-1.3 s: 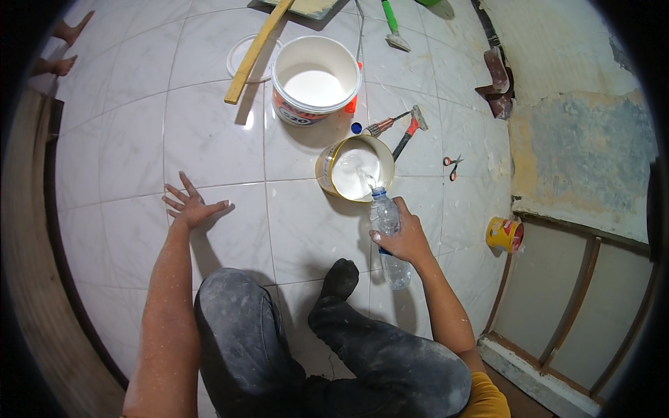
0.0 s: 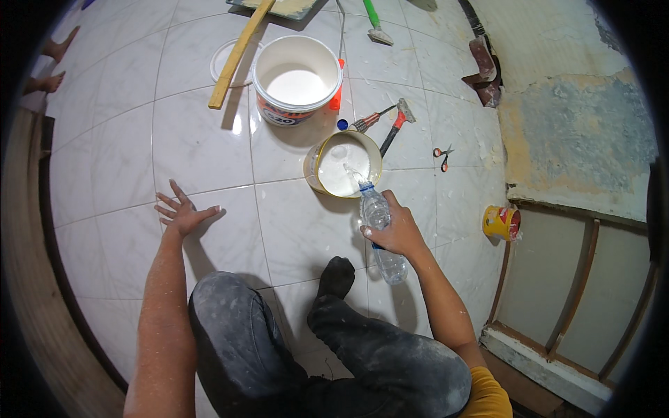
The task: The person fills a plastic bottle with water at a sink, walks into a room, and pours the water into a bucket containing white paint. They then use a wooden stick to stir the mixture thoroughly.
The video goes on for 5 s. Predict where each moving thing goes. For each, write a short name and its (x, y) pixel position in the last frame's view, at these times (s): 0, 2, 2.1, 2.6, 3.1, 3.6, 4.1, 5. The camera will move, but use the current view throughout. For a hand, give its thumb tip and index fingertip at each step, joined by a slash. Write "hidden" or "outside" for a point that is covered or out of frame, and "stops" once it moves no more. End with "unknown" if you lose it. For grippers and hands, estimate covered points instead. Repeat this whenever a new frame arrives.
clear plastic water bottle: (382, 232) (437, 174) (436, 172) (434, 159) (440, 163) stops
long yellow wooden stick: (247, 38) (247, 38) (247, 38) (247, 38) outside hidden hidden hidden
right hand: (365, 230)/(380, 201) (418, 176)/(445, 166) (422, 172)/(447, 163) (418, 165)/(443, 160) (424, 205)/(442, 191) (497, 171)/(515, 123) unknown

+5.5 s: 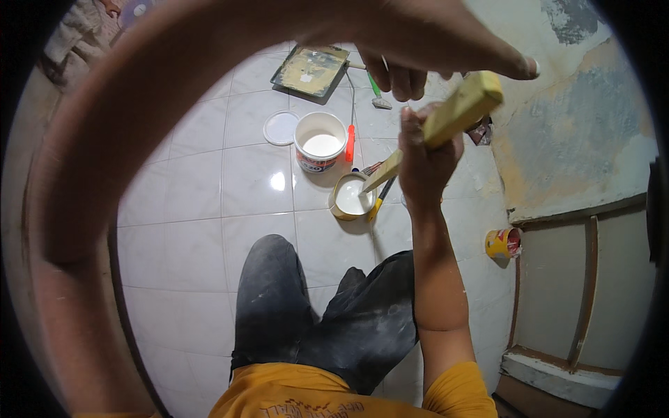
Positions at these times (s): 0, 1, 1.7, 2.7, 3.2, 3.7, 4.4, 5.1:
long yellow wooden stick: (410, 153) (407, 173) (414, 177) (410, 182) (417, 173) (405, 175) (403, 176) (401, 181)
left hand: (514, 73)/(442, 65) (404, 177)/(395, 170) (412, 182)/(401, 174) (407, 188)/(396, 181) (416, 179)/(406, 171) (403, 180)/(392, 172) (401, 185)/(391, 175) (398, 191)/(390, 181)
right hand: (405, 109)/(415, 119) (417, 116)/(419, 136) (427, 118)/(429, 135) (437, 115)/(435, 131) (437, 112)/(436, 130) (443, 113)/(440, 130) (441, 111)/(437, 127) (432, 113)/(431, 130)

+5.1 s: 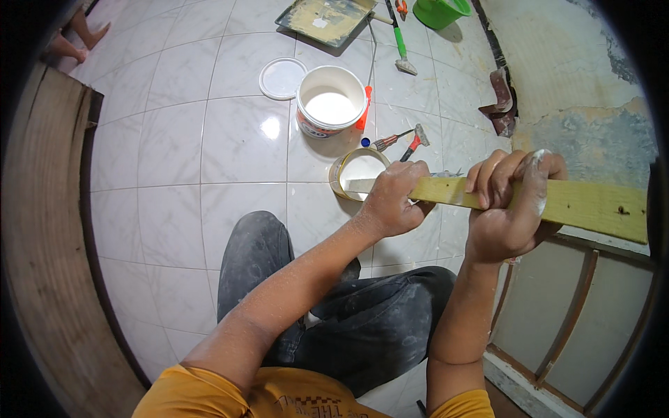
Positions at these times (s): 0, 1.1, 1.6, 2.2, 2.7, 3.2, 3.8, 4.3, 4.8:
long yellow wooden stick: (436, 189) (449, 183) (464, 201) (460, 187) (445, 188) (453, 199) (456, 196) (449, 179) (440, 186)
left hand: (430, 199)/(422, 186) (442, 183)/(436, 173) (455, 201)/(450, 189) (454, 187)/(449, 178) (440, 190)/(432, 177) (445, 202)/(442, 187) (456, 199)/(443, 189) (454, 178)/(435, 175) (440, 185)/(425, 179)
right hand: (541, 150)/(527, 169) (558, 184)/(538, 185) (571, 184)/(549, 188) (561, 190)/(538, 187) (559, 204)/(535, 196) (568, 181)/(544, 187) (534, 152)/(535, 170) (527, 148)/(524, 168) (541, 165)/(538, 178)

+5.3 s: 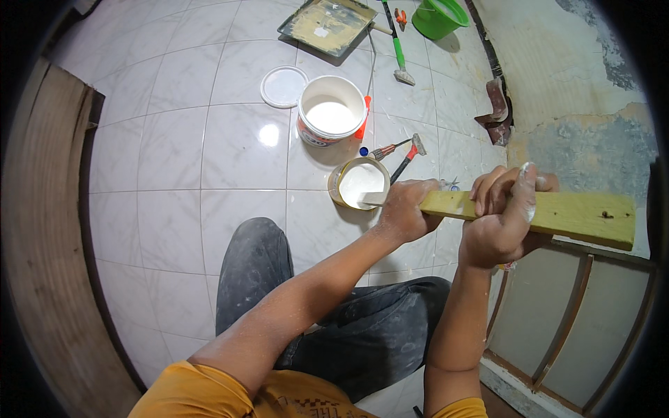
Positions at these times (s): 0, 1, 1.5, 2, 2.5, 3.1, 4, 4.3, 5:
long yellow wooden stick: (444, 204) (437, 188) (436, 202) (453, 206) (453, 191) (443, 193) (440, 187) (443, 196) (440, 203)
left hand: (446, 204)/(428, 201) (438, 184)/(423, 183) (435, 191)/(419, 196) (452, 207)/(438, 201) (454, 189)/(438, 186) (438, 191)/(423, 189) (444, 180)/(427, 183) (445, 201)/(427, 198) (441, 208)/(425, 201)
right hand: (526, 163)/(521, 186) (521, 164)/(518, 180) (527, 173)/(525, 200) (527, 161)/(524, 188) (536, 172)/(535, 192) (532, 172)/(532, 190) (509, 156)/(506, 179) (522, 146)/(520, 162) (519, 155)/(515, 183)

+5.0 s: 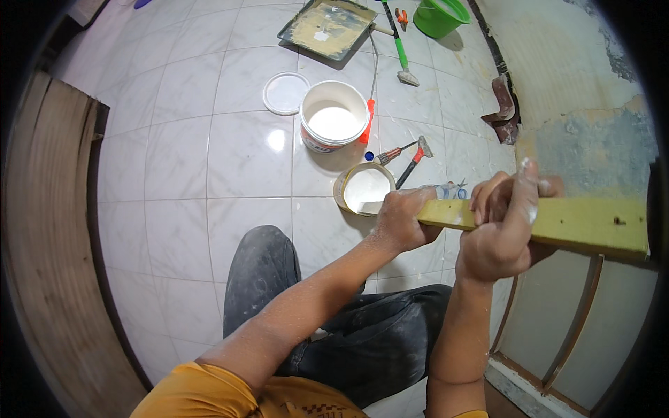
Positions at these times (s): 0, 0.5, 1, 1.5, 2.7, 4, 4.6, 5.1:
long yellow wooden stick: (442, 213) (450, 201) (435, 210) (449, 221) (453, 222) (451, 195) (446, 200) (443, 209)
left hand: (446, 215)/(429, 209) (455, 200)/(441, 193) (437, 204)/(421, 198) (451, 218)/(441, 208) (512, 251)/(504, 237) (459, 197)/(449, 188) (451, 200)/(441, 191) (448, 212)/(436, 203)
right hand: (523, 163)/(519, 194) (529, 170)/(524, 183) (541, 195)/(526, 210) (554, 216)/(538, 216) (628, 276)/(611, 279) (561, 193)/(543, 196) (559, 199)/(542, 201) (553, 177)/(538, 184)

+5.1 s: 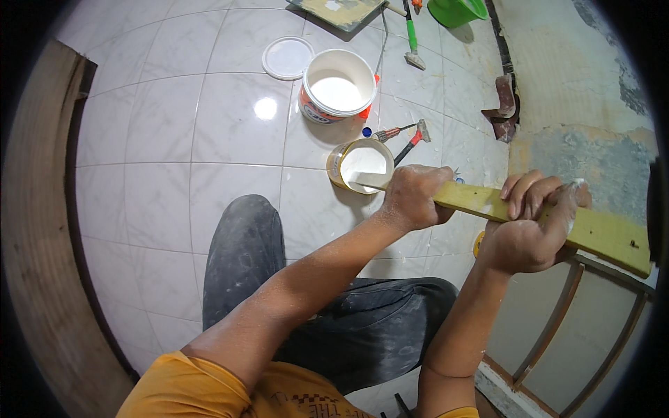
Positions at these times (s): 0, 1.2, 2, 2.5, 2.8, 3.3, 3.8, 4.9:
long yellow wooden stick: (457, 195) (460, 188) (461, 185) (443, 191) (459, 188) (451, 184) (446, 201) (465, 192)
left hand: (454, 199)/(443, 188) (460, 190)/(448, 181) (460, 190)/(447, 178) (442, 194)/(425, 187) (462, 197)/(445, 187) (450, 189)/(436, 178) (446, 198)/(429, 192) (464, 195)/(451, 183)
right hand: (575, 183)/(561, 186) (565, 171)/(549, 195) (563, 176)/(550, 189) (567, 196)/(547, 210) (560, 170)/(543, 185) (565, 184)/(551, 198) (559, 195)/(541, 204) (573, 208)/(551, 215)

